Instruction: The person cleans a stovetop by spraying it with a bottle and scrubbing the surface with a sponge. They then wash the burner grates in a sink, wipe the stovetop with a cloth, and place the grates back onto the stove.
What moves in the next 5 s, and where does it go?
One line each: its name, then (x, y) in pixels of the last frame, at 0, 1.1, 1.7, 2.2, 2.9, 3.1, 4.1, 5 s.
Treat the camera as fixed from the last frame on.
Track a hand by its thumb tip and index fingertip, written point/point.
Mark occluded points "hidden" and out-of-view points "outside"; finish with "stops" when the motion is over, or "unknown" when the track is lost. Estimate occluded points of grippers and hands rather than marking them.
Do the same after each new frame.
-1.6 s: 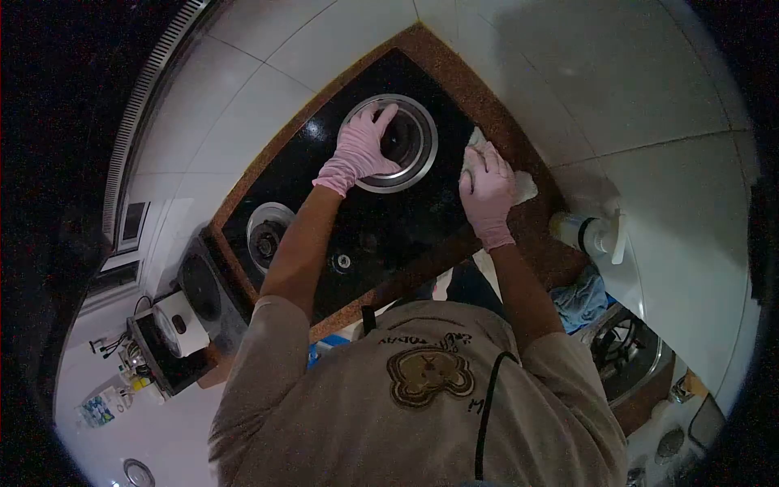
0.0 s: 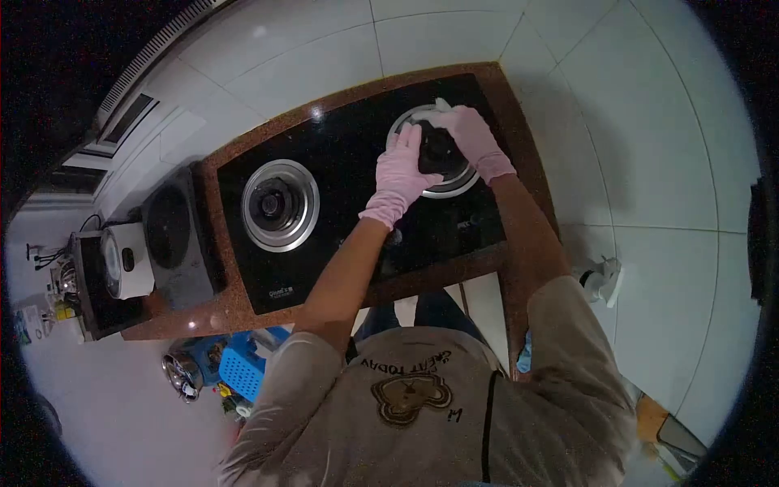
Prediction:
white wiping cloth: (441, 113) (475, 137) (464, 143) (399, 215) (324, 159) (329, 138) (237, 224) (249, 272)
left hand: (435, 174)/(416, 124) (440, 176)/(417, 126) (440, 173)/(413, 125) (383, 191)/(383, 175) (352, 177)/(336, 148) (335, 163)/(331, 125) (267, 237)/(250, 212) (269, 275)/(249, 257)
right hand: (443, 122)/(438, 120) (474, 112)/(472, 119) (456, 149)/(459, 139) (402, 186)/(399, 179) (362, 217)/(356, 200) (369, 227)/(355, 206) (377, 224)/(355, 203) (379, 224)/(357, 203)

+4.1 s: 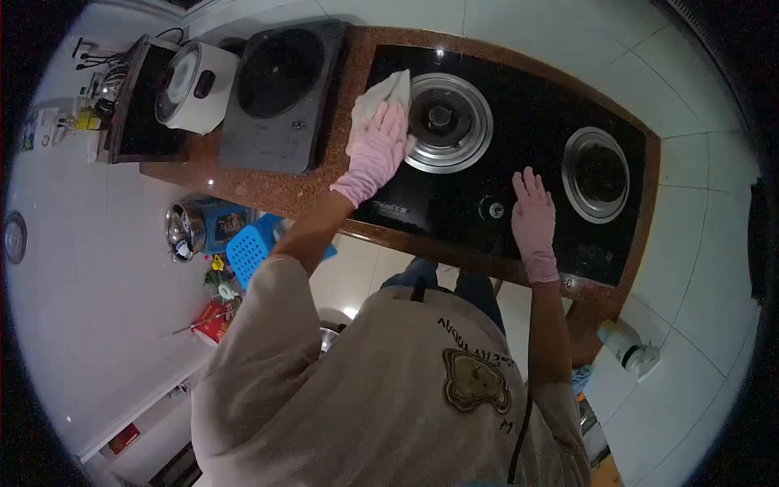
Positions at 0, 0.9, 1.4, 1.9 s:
white wiping cloth: (380, 112) (361, 168) (392, 47) (404, 63)
left hand: (404, 144)/(403, 109) (383, 183)/(372, 152) (420, 54)/(428, 40) (415, 98)/(428, 80)

